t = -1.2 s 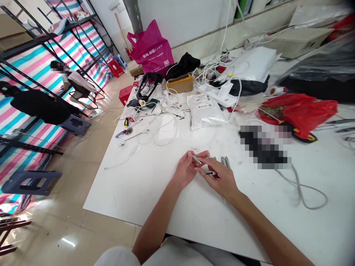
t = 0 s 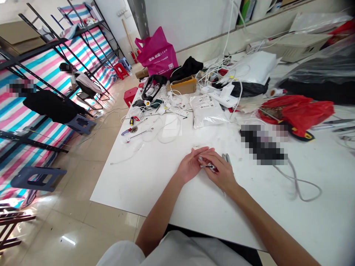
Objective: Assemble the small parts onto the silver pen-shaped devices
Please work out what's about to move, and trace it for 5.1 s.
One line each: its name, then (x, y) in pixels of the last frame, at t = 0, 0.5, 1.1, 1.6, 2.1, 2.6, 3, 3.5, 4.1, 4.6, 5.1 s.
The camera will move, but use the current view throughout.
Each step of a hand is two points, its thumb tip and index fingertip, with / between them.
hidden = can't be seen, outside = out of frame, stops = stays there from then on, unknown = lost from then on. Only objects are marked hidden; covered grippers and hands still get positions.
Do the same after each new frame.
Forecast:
grey pen tip section: (201, 160) (200, 160) (200, 161) (200, 161) (201, 160) (201, 159) (200, 157) (189, 150) (184, 151) (188, 153) (192, 155)
left hand: (195, 148)/(209, 148) (194, 148)/(207, 147) (193, 147)/(206, 146) (193, 147)/(206, 146) (192, 148)/(206, 146) (195, 149)/(206, 147) (201, 156)/(205, 155) (189, 147)/(196, 146) (189, 149)/(190, 148) (195, 151)/(197, 151) (201, 154)/(201, 155)

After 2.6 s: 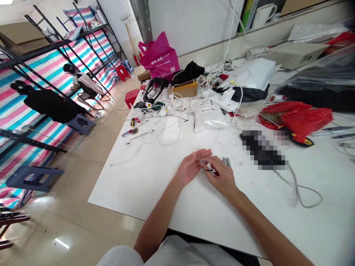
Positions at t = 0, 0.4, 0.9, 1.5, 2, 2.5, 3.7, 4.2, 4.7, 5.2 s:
silver-white pen barrel: (212, 171) (211, 167) (214, 165) (212, 166) (211, 167) (211, 166) (211, 163) stops
grey pen tip section: (202, 163) (201, 161) (190, 153) (185, 154) (189, 156) (193, 158) (193, 148) (192, 152) (188, 150) (187, 152)
thin black pen refill: hidden hidden (209, 158) (205, 158) (203, 160) (205, 160) (205, 157) (205, 158) (201, 156) (199, 156)
left hand: (196, 153)/(207, 151) (202, 159)/(206, 159) (190, 150)/(197, 149) (190, 152)/(191, 151) (196, 154)/(198, 154) (202, 158)/(202, 158) (198, 154)/(202, 153) (203, 158)/(203, 156) (198, 155)/(199, 154) (196, 154)/(199, 152)

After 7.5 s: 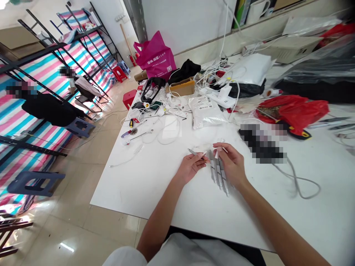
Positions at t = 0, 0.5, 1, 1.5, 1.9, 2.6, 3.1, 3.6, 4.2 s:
silver-white pen barrel: (217, 152) (215, 149) (213, 150) (210, 152) (210, 152) (211, 151) (216, 147) (210, 165) (205, 166)
left hand: (202, 154)/(205, 157) (202, 154)/(205, 157) (203, 154)/(206, 157) (203, 155)/(207, 159) (203, 155)/(208, 160) (204, 154)/(208, 158) (199, 152)/(204, 155) (196, 149)/(201, 149) (200, 151)/(205, 152)
right hand: (218, 149)/(213, 146) (214, 152)/(211, 151) (212, 153)/(210, 153) (206, 156)/(205, 156) (206, 157)/(206, 158) (208, 155)/(208, 155) (215, 151)/(208, 146) (203, 163)/(202, 161) (200, 164)/(196, 161)

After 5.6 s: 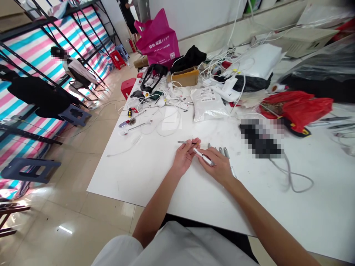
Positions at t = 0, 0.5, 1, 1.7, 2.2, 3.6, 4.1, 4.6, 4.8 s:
silver-white pen barrel: (204, 157) (203, 159) (203, 158) (204, 159) (217, 140) (212, 148) (210, 145) (207, 148) (207, 149)
grey pen tip section: (183, 143) (188, 144) (189, 144) (187, 144) (183, 140) (190, 143) (175, 138) (182, 140) (186, 142)
thin black pen refill: (192, 143) hidden hidden (197, 146) (195, 144) (200, 151) (185, 139) (192, 143) hidden
left hand: (191, 141)/(195, 141) (199, 143)/(205, 144) (199, 143)/(204, 144) (196, 142)/(200, 142) (192, 140)/(195, 141) (200, 146)/(203, 149) (181, 137)/(185, 135) (192, 141)/(195, 138) (197, 144)/(200, 144)
right hand: (200, 156)/(197, 150) (199, 157)/(195, 152) (198, 156)/(194, 151) (198, 156)/(196, 153) (219, 142)/(214, 139) (206, 146)/(204, 145) (210, 144)/(209, 144) (204, 148)/(203, 147) (204, 148)/(205, 146)

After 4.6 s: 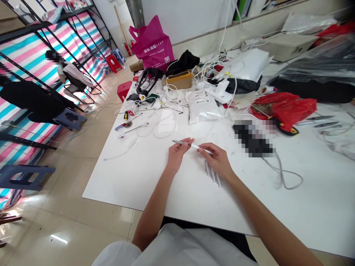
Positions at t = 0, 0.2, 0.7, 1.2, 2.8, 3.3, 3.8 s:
silver-white pen barrel: (202, 149) (202, 150) (203, 145) (206, 148) (222, 145) (221, 136) (204, 147)
grey pen tip section: (177, 142) (182, 144) (197, 151) (193, 152) (220, 166) hidden hidden
left hand: (188, 143)/(191, 139) (192, 145)/(195, 145) (199, 150)/(201, 158) (202, 153)/(202, 150) unknown
right hand: (200, 150)/(199, 148) (199, 150)/(200, 147) (203, 148)/(200, 144) (201, 149)/(204, 149) (218, 144)/(222, 151) (221, 139)/(213, 143) (199, 150)/(205, 151)

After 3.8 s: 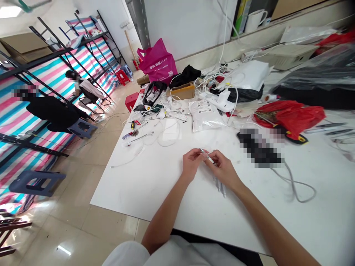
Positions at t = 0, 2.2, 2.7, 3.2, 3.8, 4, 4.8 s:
silver-white pen barrel: (207, 156) (219, 150) (218, 155) (218, 150) (209, 155) (208, 155) (197, 162)
grey pen tip section: hidden hidden (221, 178) (211, 162) (201, 147) (199, 146) (197, 147)
right hand: (203, 159)/(209, 160) (221, 156)/(218, 153) (220, 160)/(218, 156) (218, 157)/(217, 152) (208, 156)/(207, 158) (207, 157)/(206, 157) (200, 172)/(192, 167)

